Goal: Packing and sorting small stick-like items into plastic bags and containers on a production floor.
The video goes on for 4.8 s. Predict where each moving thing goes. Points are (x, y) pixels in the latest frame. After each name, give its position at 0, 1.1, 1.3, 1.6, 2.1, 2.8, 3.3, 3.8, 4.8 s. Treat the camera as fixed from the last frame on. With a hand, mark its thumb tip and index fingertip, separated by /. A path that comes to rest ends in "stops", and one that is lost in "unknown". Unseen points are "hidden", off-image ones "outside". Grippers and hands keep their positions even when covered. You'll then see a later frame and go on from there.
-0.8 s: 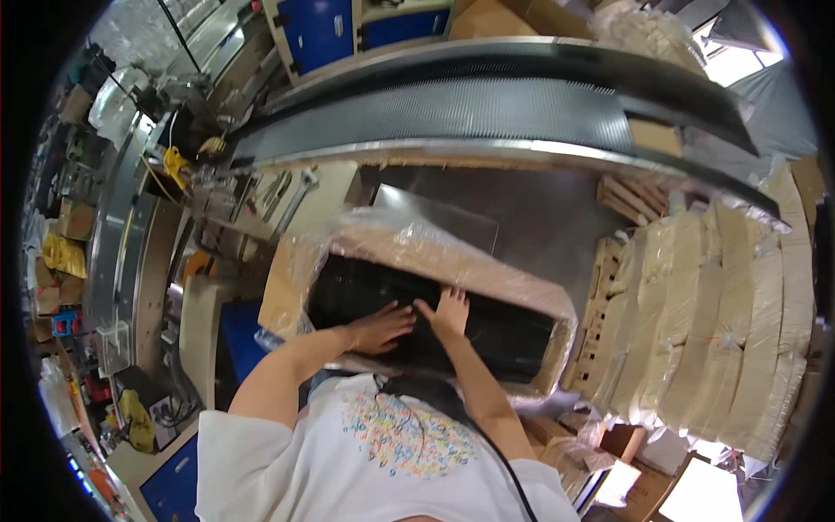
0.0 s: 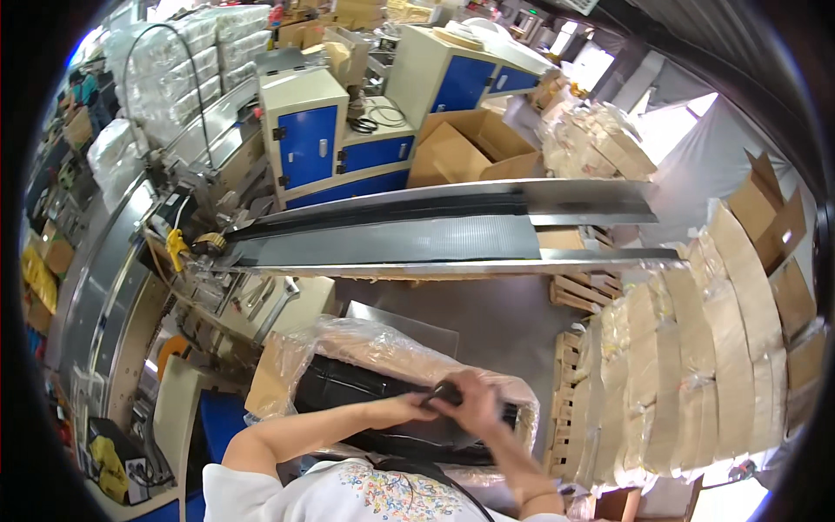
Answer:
bunch of black plastic cutlery: (446, 407) (590, 230) (617, 235) (605, 226) hidden hidden hidden hidden hidden
bunch of black plastic cutlery: hidden hidden hidden hidden (373, 416) (360, 408) (405, 398) (649, 216) (648, 223)
left hand: (434, 418)/(442, 410) (579, 243)/(570, 205) (589, 294)/(588, 234) (563, 284)/(569, 249) (355, 434)/(355, 405) (346, 439)/(351, 413) (402, 398)/(413, 387) (640, 201)/(646, 179) (613, 267)/(616, 223)
right hand: (435, 400)/(449, 378) (554, 208)/(609, 172) (598, 193)/(616, 194) (615, 217)/(626, 221) (376, 394)/(397, 385) (352, 391)/(361, 365) (401, 390)/(419, 359) (622, 178)/(634, 177) (644, 200)/(646, 200)

